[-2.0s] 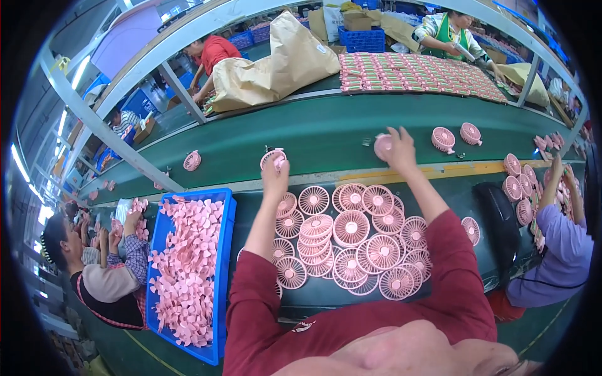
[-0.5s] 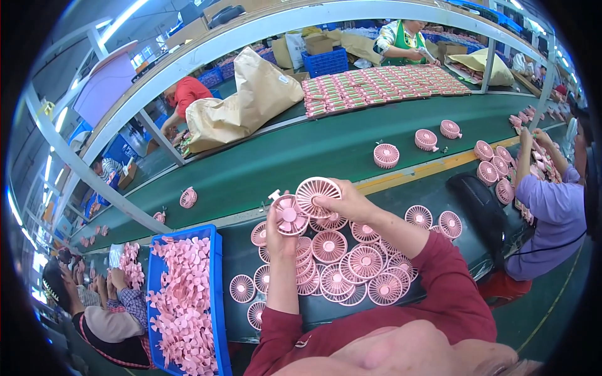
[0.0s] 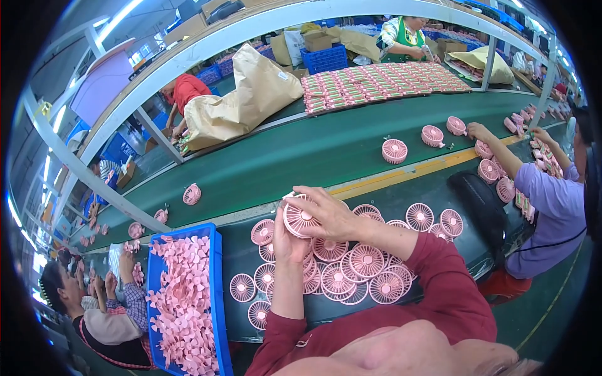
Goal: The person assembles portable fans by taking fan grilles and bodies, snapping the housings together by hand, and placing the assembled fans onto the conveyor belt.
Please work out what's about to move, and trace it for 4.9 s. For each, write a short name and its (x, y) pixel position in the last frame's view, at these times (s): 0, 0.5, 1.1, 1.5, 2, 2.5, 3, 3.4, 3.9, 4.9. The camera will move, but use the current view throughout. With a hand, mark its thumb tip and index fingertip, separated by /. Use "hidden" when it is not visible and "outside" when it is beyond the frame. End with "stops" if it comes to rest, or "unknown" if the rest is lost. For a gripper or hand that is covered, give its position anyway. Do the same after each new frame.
pink fan body: (295, 218) (287, 220) (349, 173) (363, 164) stops
pink fan grille: (302, 215) (293, 218) (349, 170) (363, 161) stops
pink fan body: (192, 195) (192, 195) (192, 195) (192, 195) (192, 195) (192, 195) (192, 195) (192, 195) (192, 195) (251, 169)
pink fan grille: (451, 223) (451, 223) (451, 223) (451, 223) (433, 208) (408, 200) (410, 197) (412, 193) (414, 193) (403, 191)
left hand: (277, 209)/(291, 196) (275, 224)/(270, 207) (328, 228)/(316, 210) (373, 279)/(375, 246) (376, 274)/(376, 245) (379, 271)/(373, 241) (380, 271)/(372, 242) (379, 272)/(372, 244) (379, 272)/(374, 244) (250, 178)/(241, 174)
right hand: (300, 231)/(289, 199) (293, 231)/(285, 199) (340, 178)/(344, 159) (442, 219)/(444, 187) (421, 239)/(433, 208) (408, 231)/(410, 197) (404, 213)/(409, 191) (406, 208)/(411, 187) (406, 210)/(412, 188) (403, 207)/(401, 184)

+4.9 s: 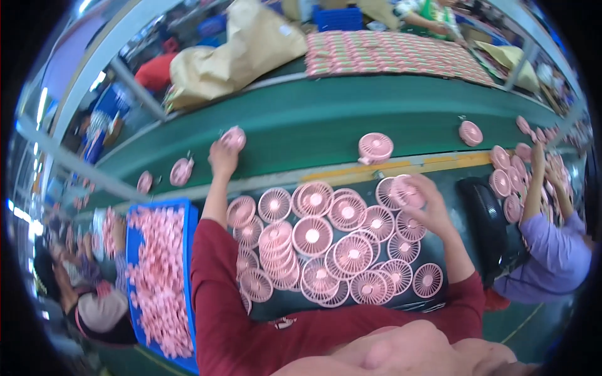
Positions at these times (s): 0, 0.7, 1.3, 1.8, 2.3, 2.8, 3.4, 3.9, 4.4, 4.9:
pink fan body: (232, 140) (260, 166) (279, 230) (184, 319) (162, 325) (327, 159) (334, 204) stops
pink fan grille: (406, 193) (344, 160) (288, 232) (213, 288) (181, 302) (332, 154) (342, 194) stops
pink fan body: (182, 171) (182, 171) (182, 171) (182, 171) (182, 171) (203, 172) (229, 166) (249, 185) (273, 220) (264, 238)
pink fan grille: hidden hidden hidden hidden hidden hidden (329, 183) (313, 157) (302, 185) (294, 208)
left hand: (234, 146)/(224, 141) (243, 155)/(248, 154) (261, 193)/(281, 180) (264, 206)/(260, 186) (264, 210)/(247, 193) (229, 164)/(218, 158) (225, 159)/(217, 160) (260, 185)/(255, 171) (261, 199)/(279, 186) (257, 205)/(268, 194)
right hand: (402, 208)/(405, 181) (323, 175)/(325, 135) (291, 232)/(278, 193) (285, 230)/(279, 179) (280, 209)/(270, 180) (347, 139)/(350, 118) (319, 198)/(312, 174) (298, 172)/(301, 165) (282, 222)/(283, 197) (275, 250)/(260, 204)

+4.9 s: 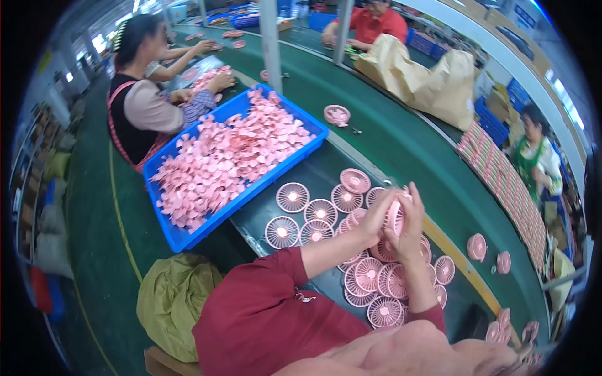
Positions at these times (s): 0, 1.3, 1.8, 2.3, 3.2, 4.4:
pink fan body: (393, 216) (473, 222) stops
pink fan grille: (399, 217) (475, 220) stops
pink fan body: (337, 115) (359, 131) (373, 131) (394, 191) (420, 199) (476, 220)
pink fan grille: (378, 198) (382, 200) (396, 185) (403, 192) (423, 202) (476, 218)
left hand: (391, 192)/(402, 193) (356, 127)/(362, 120) (357, 128)/(357, 119) (386, 173)/(398, 181) (394, 203)/(392, 183) (392, 214)/(399, 199)
right hand: (382, 230)/(401, 194) (375, 219)/(380, 191) (382, 203)/(396, 174) (383, 207)/(404, 177) (402, 205)/(399, 184) (430, 205)/(452, 200)

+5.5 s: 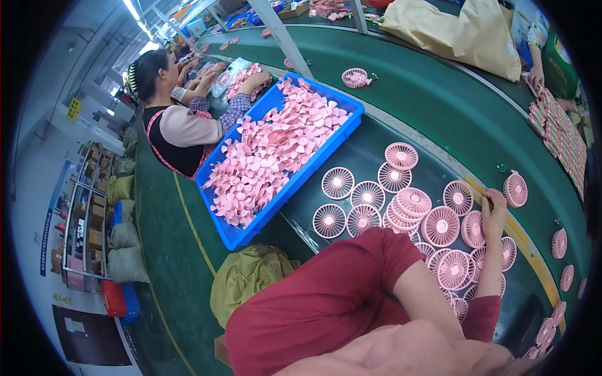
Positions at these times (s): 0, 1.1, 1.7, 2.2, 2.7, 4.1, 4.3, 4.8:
left hand: (456, 354)/(474, 347) (461, 342)/(477, 335) (461, 326)/(476, 317) (466, 330)/(480, 321) (474, 337)/(486, 328) (472, 339)/(482, 333) (470, 344)/(480, 338) (504, 268)/(517, 266)
right hand: (484, 199)/(485, 194) (483, 201)/(484, 196) (485, 200)/(485, 195) (485, 200)/(485, 195) (483, 200)/(484, 196) (481, 201)/(482, 197) (481, 203)/(483, 199) (465, 218)/(473, 197)

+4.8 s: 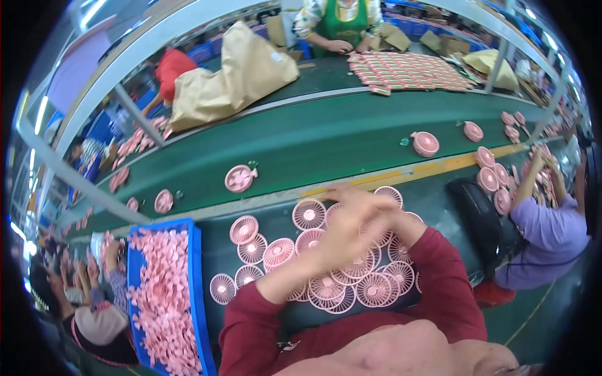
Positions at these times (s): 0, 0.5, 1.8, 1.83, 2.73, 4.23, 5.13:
pink fan body: (240, 178) (247, 174) (272, 203) (275, 204) (261, 221) (320, 165) (356, 155)
pink fan grille: (337, 222) (338, 223) (292, 212) (296, 213) (275, 214) (323, 164) (356, 153)
left hand: (376, 223)/(384, 210) (249, 173)/(250, 168) (258, 206)/(271, 191) (258, 206)/(271, 191) (237, 213)/(248, 198) (301, 212)/(291, 197) (276, 198)/(269, 181)
right hand: (328, 218)/(319, 199) (329, 229)/(325, 210) (283, 236)/(273, 223) (282, 237)/(270, 223) (257, 247)/(256, 202) (307, 171)/(312, 149) (381, 201)/(385, 184)

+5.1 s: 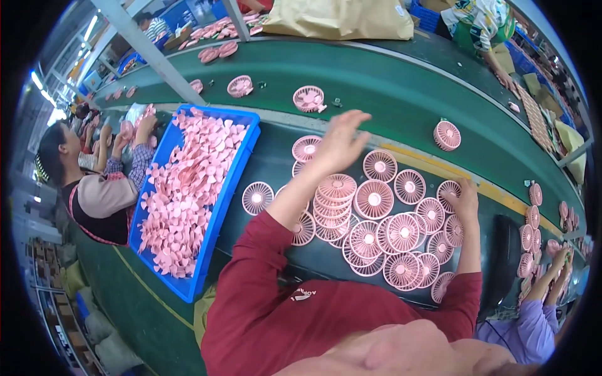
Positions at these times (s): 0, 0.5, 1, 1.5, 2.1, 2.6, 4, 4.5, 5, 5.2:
pink fan body: (309, 99) (315, 107) (353, 127) (356, 148) (347, 146) (421, 129) (508, 173) stops
pink fan grille: (450, 196) (459, 199) (413, 145) (363, 156) (356, 146) (424, 128) (510, 170) stops
pink fan body: (240, 86) (240, 86) (240, 86) (240, 86) (240, 86) (240, 86) (368, 142) (368, 148) (360, 148) (354, 142)
pink fan grille: (380, 166) (380, 166) (380, 166) (380, 166) (380, 166) (380, 166) (375, 143) (360, 144) (352, 144) (348, 139)
left hand: (366, 135)/(366, 116) (318, 96)/(318, 93) (330, 112)/(341, 108) (338, 125)/(361, 120) (345, 137)/(351, 127) (343, 116)/(333, 97) (329, 122)/(355, 116) (340, 132)/(342, 120) (322, 127)/(339, 117) (321, 129)/(332, 118)
right hand: (444, 195)/(455, 182) (453, 194)/(458, 181) (401, 136)/(404, 115) (343, 176)/(352, 125) (357, 149)/(361, 122) (421, 128)/(430, 110) (353, 158)/(367, 144) (353, 140)/(357, 117) (331, 162)/(352, 115) (333, 153)/(346, 116)

